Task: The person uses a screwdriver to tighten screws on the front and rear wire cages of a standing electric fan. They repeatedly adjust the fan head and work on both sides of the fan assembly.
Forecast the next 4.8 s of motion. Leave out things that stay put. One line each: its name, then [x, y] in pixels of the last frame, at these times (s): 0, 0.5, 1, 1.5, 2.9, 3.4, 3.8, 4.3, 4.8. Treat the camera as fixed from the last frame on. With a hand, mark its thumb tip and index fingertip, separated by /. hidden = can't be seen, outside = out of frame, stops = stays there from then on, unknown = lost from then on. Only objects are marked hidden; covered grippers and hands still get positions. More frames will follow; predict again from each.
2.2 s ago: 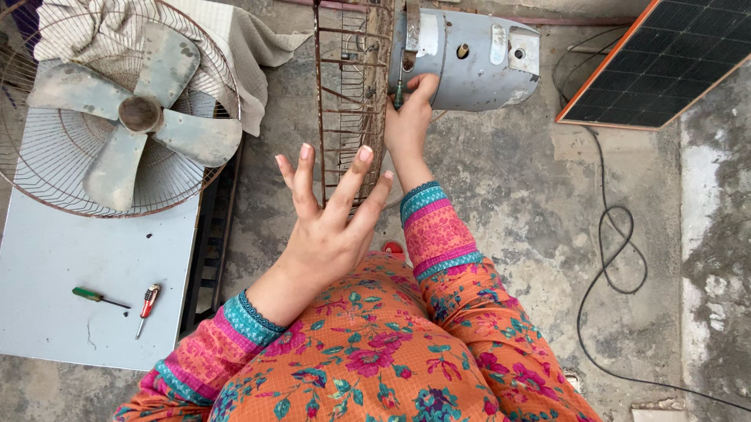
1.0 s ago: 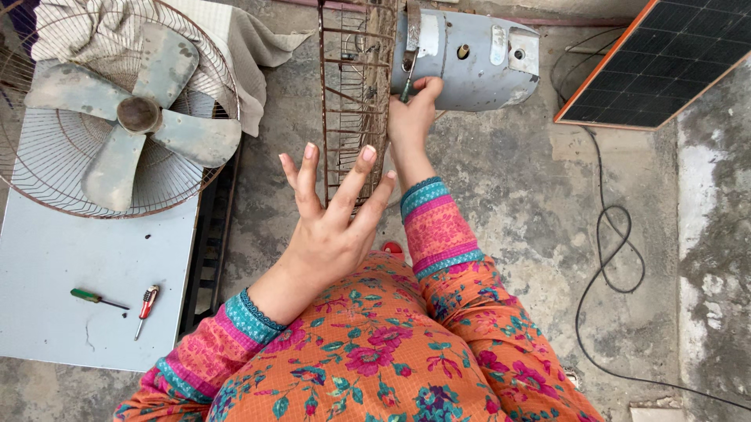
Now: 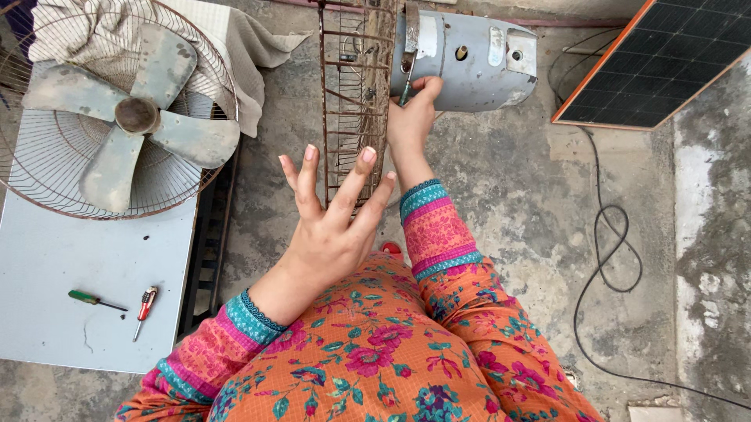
green-handled screwdriver: [407, 87] [407, 89] [407, 91] [406, 90] [421, 107] [423, 107] [421, 110] [420, 109] [409, 117]
right hand: [388, 91]/[419, 85] [386, 93]/[416, 84] [386, 96]/[416, 89] [389, 94]/[417, 90] [391, 106]/[422, 104] stops

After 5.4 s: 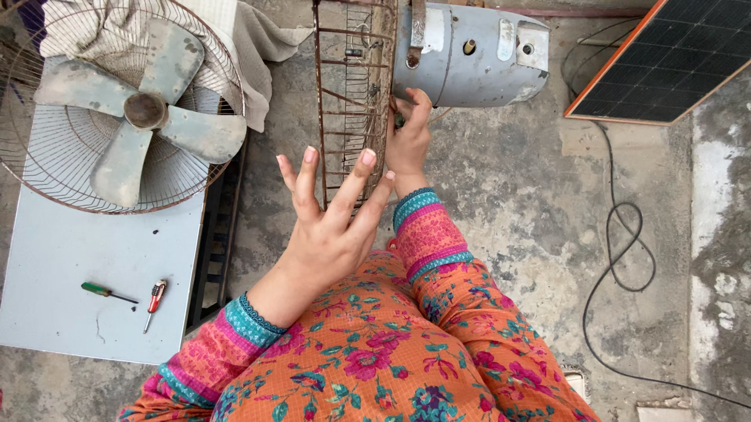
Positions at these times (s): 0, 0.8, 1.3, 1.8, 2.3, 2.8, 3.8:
green-handled screwdriver: [399, 117] [413, 108] [417, 106] [418, 107] [419, 107] [411, 103] [414, 97]
right hand: [391, 109]/[413, 91] [392, 102]/[421, 95] [391, 97]/[425, 93] [391, 96]/[425, 97] [393, 98]/[427, 98] [388, 99]/[420, 94] [388, 94]/[421, 89]

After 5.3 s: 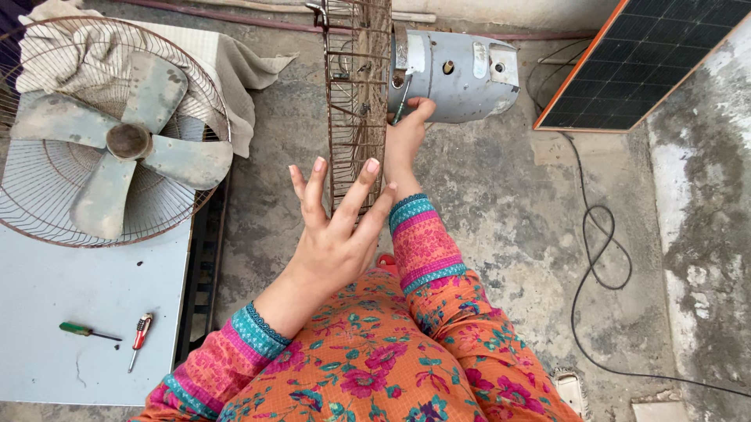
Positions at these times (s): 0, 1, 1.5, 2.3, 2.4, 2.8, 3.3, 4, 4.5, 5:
green-handled screwdriver: [400, 108] [395, 108] [391, 114] [389, 114] [394, 111] [392, 110] [394, 108] [399, 112] [401, 113] [417, 146]
left hand: [372, 215]/[392, 189] [371, 217]/[392, 190] [372, 217]/[391, 191] [370, 220]/[393, 191] [370, 220]/[393, 190] [372, 218]/[393, 190] [373, 214]/[395, 188] [380, 217]/[404, 192] [386, 221]/[407, 195] [402, 201]/[406, 168]
right hand: [380, 109]/[413, 103] [383, 107]/[410, 99] [401, 107]/[406, 98] [377, 114]/[407, 99] [376, 115]/[410, 102] [380, 112]/[409, 101] [381, 108]/[410, 99] [384, 113]/[415, 104] [390, 108]/[414, 103] [413, 150]/[420, 134]

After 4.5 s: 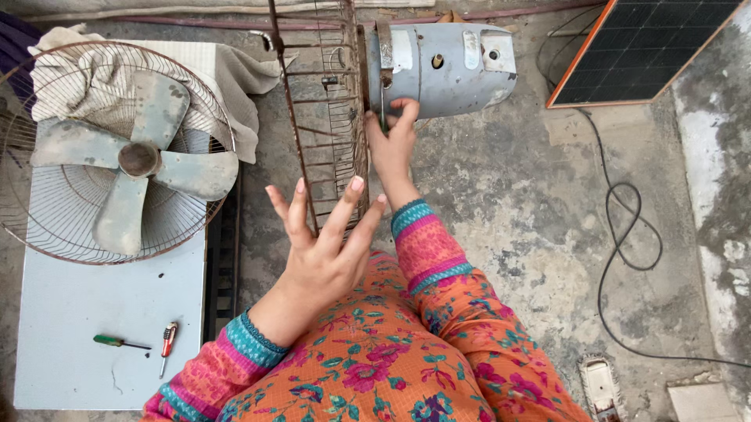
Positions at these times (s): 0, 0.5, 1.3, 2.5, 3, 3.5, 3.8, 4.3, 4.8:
rusty rear wire fan cage: [329, 115] [337, 115] [335, 110] [342, 110] stops
green-handled screwdriver: [383, 115] [400, 148] [388, 142] [393, 141] [392, 141] [398, 142] [399, 146] [395, 147] hidden
left hand: [363, 230]/[380, 202] [377, 209]/[376, 175] [375, 211]/[380, 178] [372, 209]/[385, 190] [375, 209]/[388, 191] stops
right hand: [371, 110]/[395, 103] [396, 152]/[401, 135] [386, 147]/[387, 128] [386, 142]/[385, 134] [388, 140]/[393, 136] [388, 141]/[393, 145] [393, 141]/[400, 140] [388, 142]/[396, 139] [388, 146]/[393, 143]

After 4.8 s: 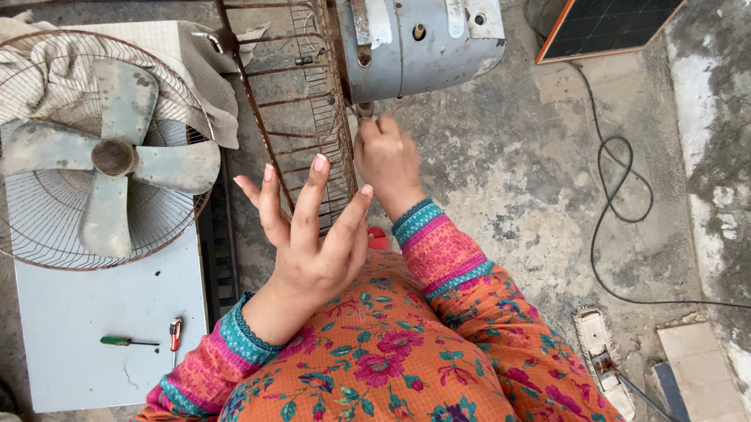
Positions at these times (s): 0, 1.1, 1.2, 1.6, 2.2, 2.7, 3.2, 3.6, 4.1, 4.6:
right hand: [361, 131]/[365, 127] [367, 129]/[389, 102] [366, 128]/[389, 103] [362, 126]/[383, 105] [361, 126]/[384, 104] [365, 135]/[373, 102] [370, 118]/[394, 89] [371, 131]/[393, 99] [380, 142]/[384, 128] [379, 140]/[384, 130]

